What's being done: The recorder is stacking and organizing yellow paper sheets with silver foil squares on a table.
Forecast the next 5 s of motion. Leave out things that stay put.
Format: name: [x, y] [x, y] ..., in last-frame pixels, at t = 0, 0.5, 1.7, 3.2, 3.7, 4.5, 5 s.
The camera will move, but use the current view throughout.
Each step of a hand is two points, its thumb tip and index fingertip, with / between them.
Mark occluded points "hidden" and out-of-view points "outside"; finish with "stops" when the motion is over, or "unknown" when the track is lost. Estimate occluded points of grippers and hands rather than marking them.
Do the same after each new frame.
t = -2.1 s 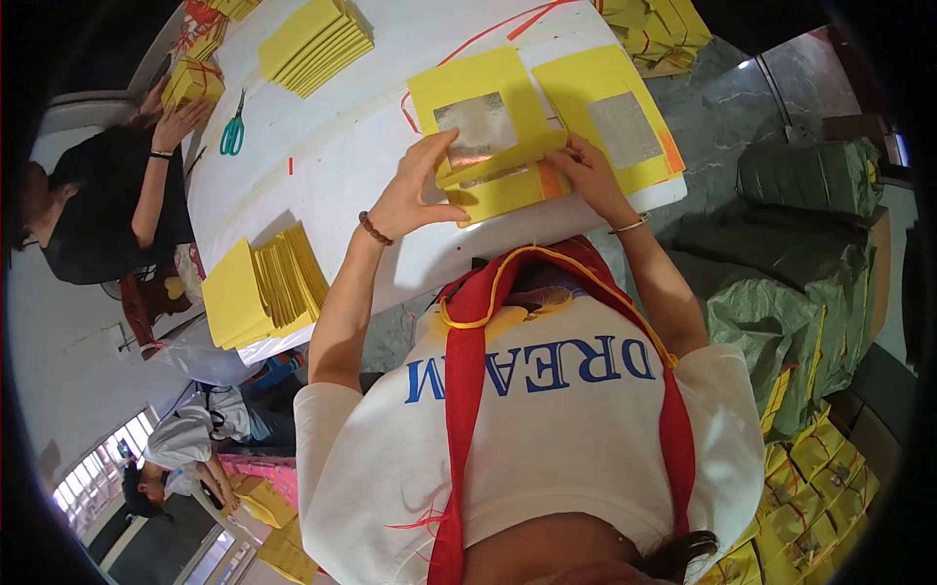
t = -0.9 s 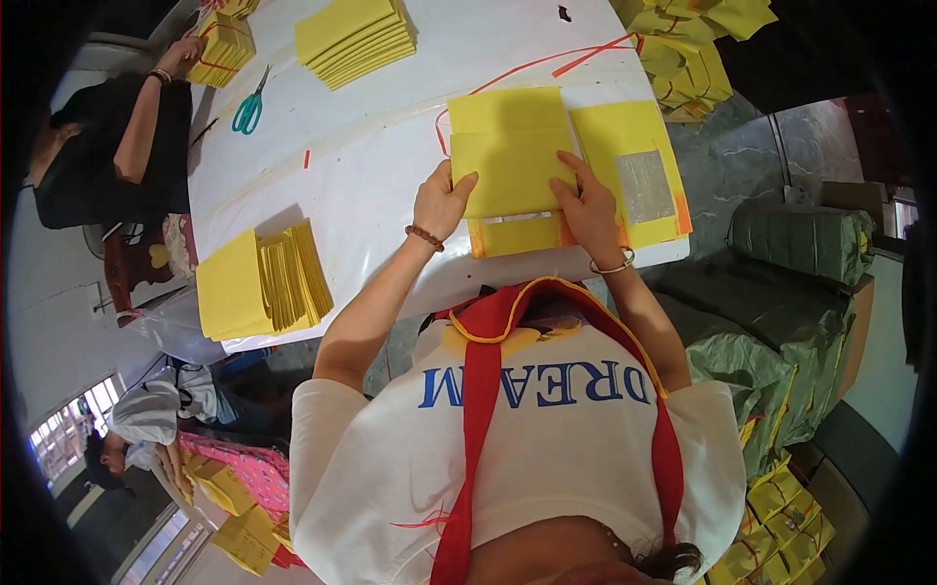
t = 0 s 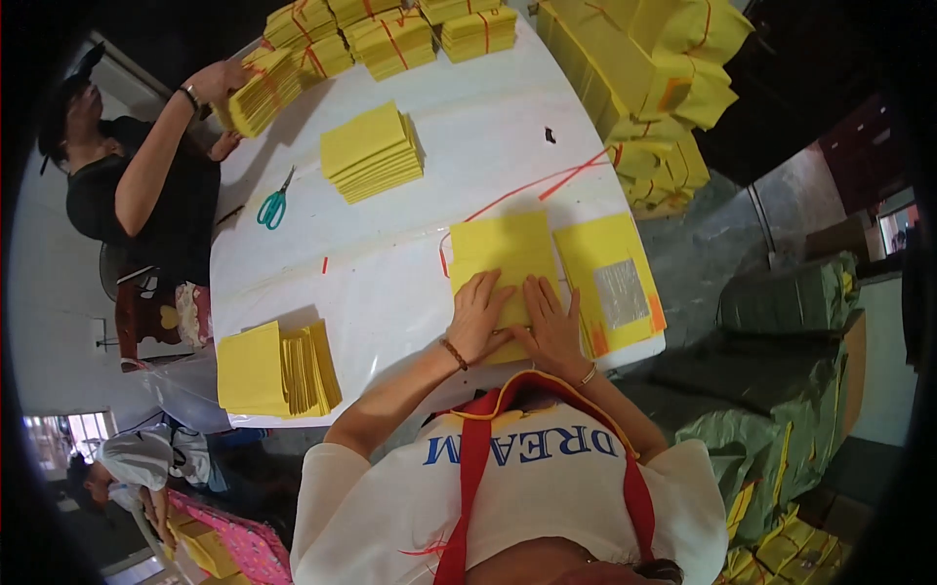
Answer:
yellow paper sheets with silver foil: [504, 294] [501, 261] [376, 231] stops
yellow paper sheets with silver foil: hidden [507, 306] [503, 283] [506, 282] [504, 282] [508, 281] [501, 271]
left hand: [511, 330]/[511, 287] [467, 284]/[484, 255] [499, 336]/[507, 313] [503, 324]/[502, 325] [501, 317]/[501, 319] [471, 308]/[472, 302] [472, 291]/[464, 275]
right hand: [511, 328]/[526, 285] [553, 291]/[560, 253] [545, 314]/[540, 304] [561, 289]/[538, 294] [555, 306]/[541, 299] [545, 308]/[541, 289] [538, 280]/[557, 244]

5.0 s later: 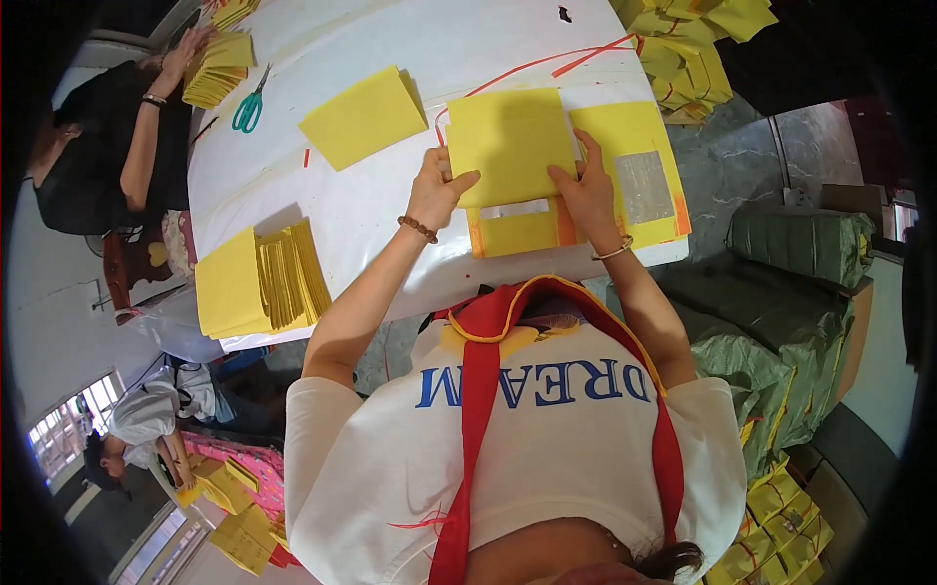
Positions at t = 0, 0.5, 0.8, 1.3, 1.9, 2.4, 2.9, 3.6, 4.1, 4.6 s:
yellow paper sheets with silver foil: [511, 154] [508, 149] [512, 155] [380, 175] [373, 116] [374, 115] [371, 114] [364, 113] stops
left hand: [477, 179]/[467, 162] [523, 208]/[528, 168] [525, 195]/[533, 157] [362, 195]/[374, 165] [382, 136]/[391, 111] [395, 138]/[386, 106] [393, 126]/[386, 104] [518, 242]/[521, 225] [513, 218]/[509, 218] [512, 217]/[509, 218]
right hand: [552, 169]/[576, 131] [547, 180]/[566, 137] [542, 200]/[549, 164] [580, 200]/[570, 169] [552, 215]/[542, 203] [556, 212]/[548, 200] [565, 199]/[560, 186] [571, 190]/[560, 187] [575, 185]/[560, 183] [579, 185]/[560, 192]

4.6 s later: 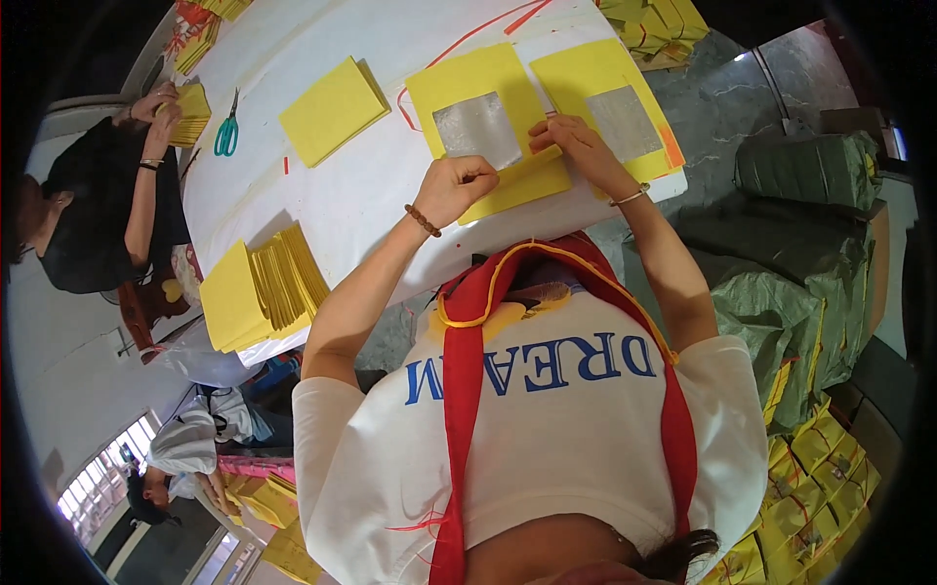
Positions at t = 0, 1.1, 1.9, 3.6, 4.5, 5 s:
yellow paper sheets with silver foil: [480, 124] [485, 133] [483, 143] [481, 139] [338, 110] [337, 112]
left hand: [491, 179]/[490, 181] [478, 179]/[482, 163] [450, 175]/[449, 169] [512, 179]/[505, 132] [361, 133]/[348, 102] [353, 121]/[344, 105]
right hand: [553, 133]/[537, 145] [544, 149]/[534, 135] [533, 155]/[533, 125] [524, 173]/[525, 132] [549, 160]/[541, 138] [549, 152]/[542, 135]

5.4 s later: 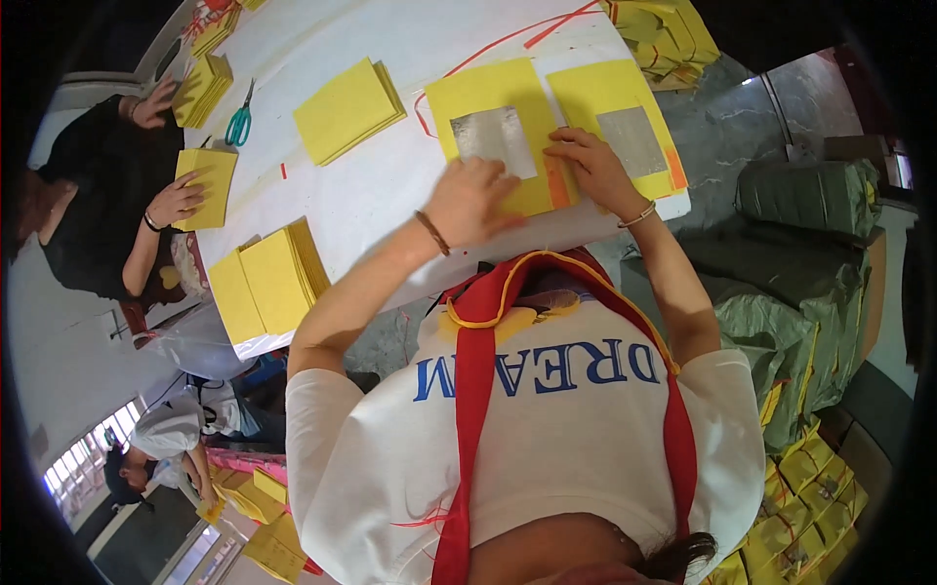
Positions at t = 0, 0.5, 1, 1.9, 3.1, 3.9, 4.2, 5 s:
yellow paper sheets with silver foil: [496, 139] [497, 135] [496, 135] [496, 137] [501, 172] [501, 155] stops
left hand: [514, 216]/[509, 185] [509, 198]/[511, 186] [510, 207]/[528, 187] [505, 214]/[528, 194] [470, 222]/[484, 204] [471, 180]/[449, 158] [529, 195]/[527, 149] [505, 175]/[521, 140]
right hand: [567, 159]/[551, 150] [571, 160]/[549, 153] [570, 159]/[549, 149] [574, 161]/[547, 151] [575, 214]/[563, 200] [552, 159]/[564, 131] [552, 160]/[564, 131] [575, 166]/[577, 122]

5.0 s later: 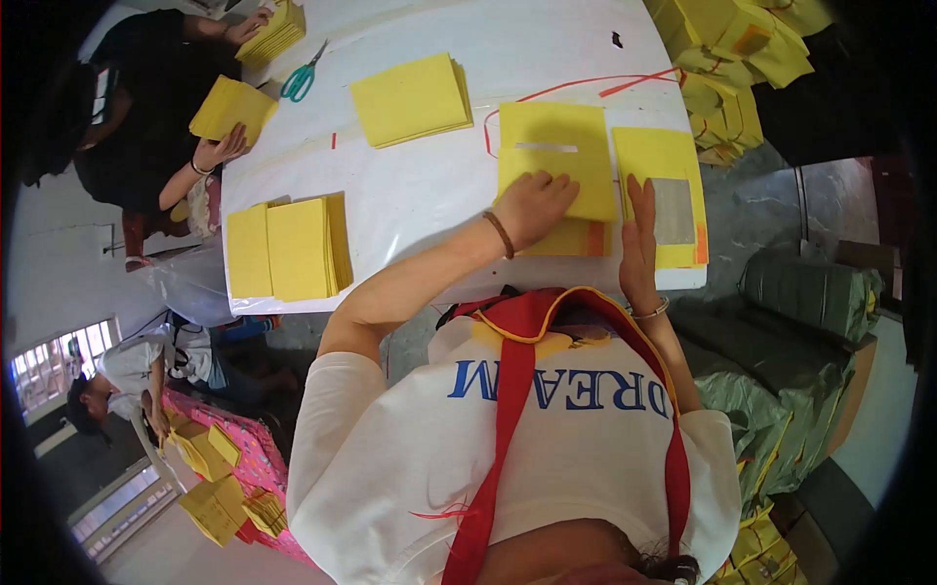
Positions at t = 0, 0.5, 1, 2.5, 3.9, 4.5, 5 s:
yellow paper sheets with silver foil: [556, 184] [416, 102] [420, 101] [405, 96] stops
left hand: [551, 209]/[575, 182] [412, 119]/[433, 90] [421, 142]/[435, 95] [549, 233]/[544, 230] [498, 204]/[525, 192] [507, 208]/[507, 189] [509, 202]/[487, 153]
right hand: [620, 220]/[631, 181] [604, 227]/[605, 200] [598, 228]/[597, 206] [598, 216]/[592, 205] [609, 229]/[606, 210] [593, 219]/[601, 196] [590, 210]/[598, 186]

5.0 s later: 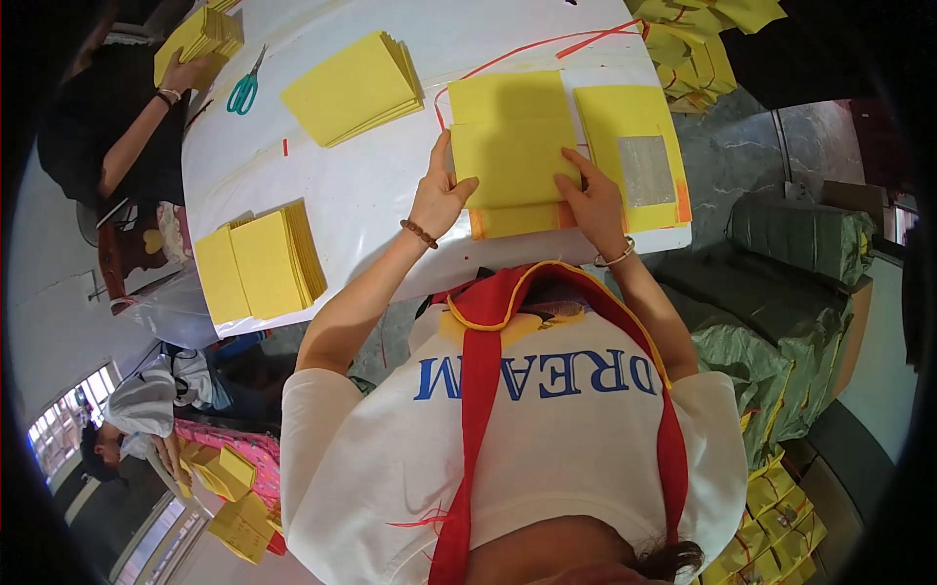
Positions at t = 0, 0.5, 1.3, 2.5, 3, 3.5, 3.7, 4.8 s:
yellow paper sheets with silver foil: [514, 165] [514, 164] [470, 147] [364, 86] stops
left hand: [473, 181]/[444, 133] [525, 213]/[528, 164] [427, 182]/[443, 131] [375, 127]/[380, 72] [514, 233]/[527, 192] [509, 228]/[513, 197] [511, 220]/[510, 210] [498, 211]/[504, 193]
right hand: [560, 179]/[566, 152] [557, 184]/[567, 151] [589, 182]/[595, 140] [573, 184]/[571, 165] [569, 188]/[570, 170] [565, 183]/[564, 170] [568, 182]/[564, 170] [571, 192]/[567, 177]

